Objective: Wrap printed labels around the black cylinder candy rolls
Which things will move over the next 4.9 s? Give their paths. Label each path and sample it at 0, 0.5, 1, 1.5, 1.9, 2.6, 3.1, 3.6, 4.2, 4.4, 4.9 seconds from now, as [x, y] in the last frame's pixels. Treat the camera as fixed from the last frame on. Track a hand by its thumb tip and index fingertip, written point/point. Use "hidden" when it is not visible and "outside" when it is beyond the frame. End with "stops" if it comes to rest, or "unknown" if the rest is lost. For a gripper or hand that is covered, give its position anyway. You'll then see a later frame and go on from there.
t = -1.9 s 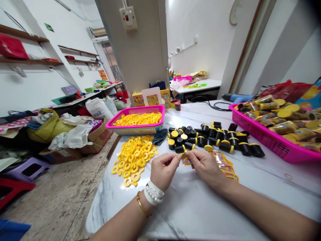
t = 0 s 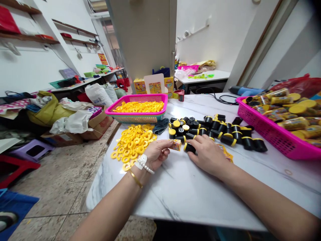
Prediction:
yellow printed label sleeve: [176, 145] [176, 144] [176, 143] [176, 145] [178, 144] [176, 145] [176, 147] [178, 147] [177, 147] [178, 145] [181, 161]
black candy roll with yellow cap: [190, 147] [190, 140] [186, 142] [186, 145] [187, 144] [184, 146] [182, 150] [179, 147] [179, 148] [180, 146] [183, 163]
left hand: [174, 142]/[176, 144] [172, 142]/[173, 142] [174, 141]/[174, 141] [173, 141]/[175, 143] [175, 143]/[177, 143] [182, 146]/[179, 148] [185, 146]/[182, 146] [184, 150]/[183, 145] [182, 144]/[181, 142] [183, 146]/[179, 147] [182, 147]/[190, 157]
right hand: [190, 150]/[188, 145] [191, 142]/[190, 136] [186, 143]/[188, 140] [185, 149]/[190, 143] [186, 147]/[193, 140] [184, 152]/[186, 142] [185, 156]/[184, 148] [183, 154]/[184, 147] [183, 150]/[182, 147] [182, 153]/[183, 147] [188, 167]/[185, 157]

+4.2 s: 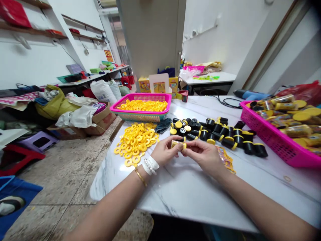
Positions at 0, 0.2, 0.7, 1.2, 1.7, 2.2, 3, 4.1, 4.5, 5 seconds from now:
yellow printed label sleeve: [178, 145] [179, 143] [181, 158] hidden hidden hidden hidden hidden hidden hidden
black candy roll with yellow cap: [180, 145] [181, 144] [183, 160] outside hidden hidden hidden hidden hidden hidden
yellow printed label sleeve: hidden hidden hidden [211, 153] [214, 150] [179, 152] [189, 146] [176, 140] stops
black candy roll with yellow cap: [191, 137] [191, 137] [191, 137] [191, 137] [191, 137] [191, 137] [191, 137] [190, 137] [187, 135] [185, 142]
left hand: [183, 142]/[182, 140] [183, 144]/[180, 145] [183, 145]/[190, 155] [195, 157]/[192, 162] [193, 152]/[191, 158] [182, 145]/[180, 149] [182, 141]/[185, 149] [174, 140]/[175, 140] stops
right hand: [183, 148]/[183, 145] [182, 150]/[183, 145] [187, 163]/[185, 154] outside [215, 152]/[214, 154] [182, 145]/[183, 144] [192, 138]/[194, 150] [190, 142]/[192, 137] [190, 139]/[189, 132] [189, 146]/[186, 138]

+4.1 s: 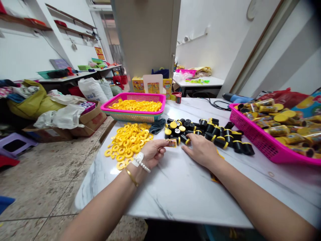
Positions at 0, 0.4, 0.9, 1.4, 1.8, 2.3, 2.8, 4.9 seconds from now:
yellow printed label sleeve: [172, 143] [171, 141] [170, 143] [175, 142] [175, 146] [175, 148] [172, 147] [248, 236]
black candy roll with yellow cap: [185, 139] [183, 137] [181, 144] [185, 143] [182, 147] [179, 148] [177, 147] outside
left hand: [170, 142]/[170, 143] [167, 141]/[168, 141] [168, 140]/[169, 141] [172, 139]/[171, 145] [177, 143]/[173, 139] [178, 142]/[178, 146] [181, 146]/[180, 141] [195, 163]/[191, 157]
right hand: [185, 144]/[186, 139] [185, 141]/[184, 134] [184, 148]/[181, 140] [185, 147]/[185, 139] [185, 151]/[183, 143] [182, 151]/[181, 147] [180, 152]/[181, 146] outside/[264, 234]

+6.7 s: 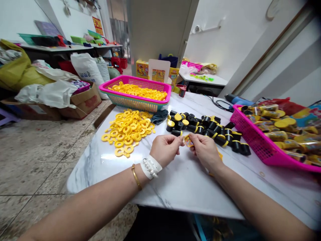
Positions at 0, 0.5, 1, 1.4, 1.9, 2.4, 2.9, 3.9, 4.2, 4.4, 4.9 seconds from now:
yellow printed label sleeve: [188, 141] [188, 141] [183, 139] [179, 140] [177, 135] [177, 134] [179, 137] [179, 139] [180, 140] [179, 140] [177, 138]
black candy roll with yellow cap: [210, 137] [210, 137] [210, 137] [207, 135] [203, 129] [189, 134] [187, 140] [182, 141] [183, 142] [183, 141] [180, 139]
left hand: [184, 135]/[184, 146] [186, 138]/[186, 143] [182, 137]/[179, 139] [182, 135]/[176, 138] [177, 133]/[173, 136] [175, 131]/[176, 133] [180, 132]/[179, 136] [191, 143]/[185, 139] [184, 136]/[178, 141] [186, 140]/[180, 139] [186, 138]/[183, 136]
right hand: [189, 132]/[190, 145] [189, 135]/[187, 145] [181, 141]/[182, 151] [199, 135]/[210, 134] [204, 132]/[202, 126] [190, 137]/[188, 130] [189, 143]/[187, 135] [186, 145]/[185, 139] [187, 146]/[185, 139] [187, 147]/[185, 140] [182, 143]/[181, 139]

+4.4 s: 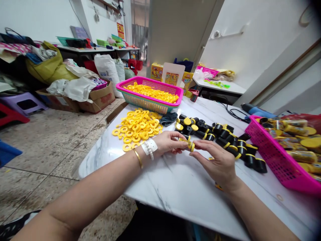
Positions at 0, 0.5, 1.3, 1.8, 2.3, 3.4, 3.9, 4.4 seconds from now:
yellow printed label sleeve: [186, 144] [183, 142] [184, 142] [187, 148] [188, 149] [190, 153] [191, 172] hidden
black candy roll with yellow cap: [190, 146] [187, 142] [189, 144] [191, 149] [190, 150] [191, 155] [193, 173] outside
left hand: [193, 145]/[187, 143] [193, 143]/[190, 140] [195, 142]/[187, 144] [191, 135]/[185, 148] [193, 137]/[187, 151] [193, 139]/[186, 152] [199, 159]/[196, 166] [192, 152]/[189, 157]
right hand: [193, 152]/[193, 145] [190, 147]/[188, 143] [190, 151]/[188, 146] [195, 149]/[192, 145] [194, 150]/[193, 145] [196, 153]/[195, 150] [195, 177]/[192, 171] outside

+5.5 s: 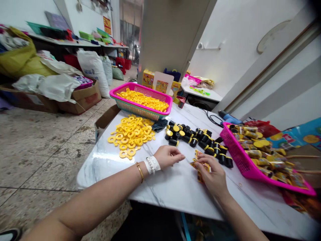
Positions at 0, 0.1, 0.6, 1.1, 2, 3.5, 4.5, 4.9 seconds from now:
yellow printed label sleeve: [197, 159] [185, 152] [173, 147] [178, 142] [177, 143] [169, 140] [172, 142] [175, 141]
black candy roll with yellow cap: [174, 143] [174, 143] hidden hidden hidden [178, 141] [178, 146] [181, 144]
left hand: [186, 158]/[181, 159] [185, 155]/[181, 155] [171, 139]/[168, 147] [174, 139]/[173, 145] [175, 139]/[173, 143] [169, 138]/[170, 139] [173, 138]/[172, 142] [178, 139]/[173, 136]
right hand: [195, 162]/[195, 163] [187, 154]/[188, 155] [177, 140]/[178, 148] [182, 140]/[180, 146] [181, 143]/[180, 147] [179, 144]/[177, 138] [179, 149]/[175, 140] [180, 147]/[181, 139]

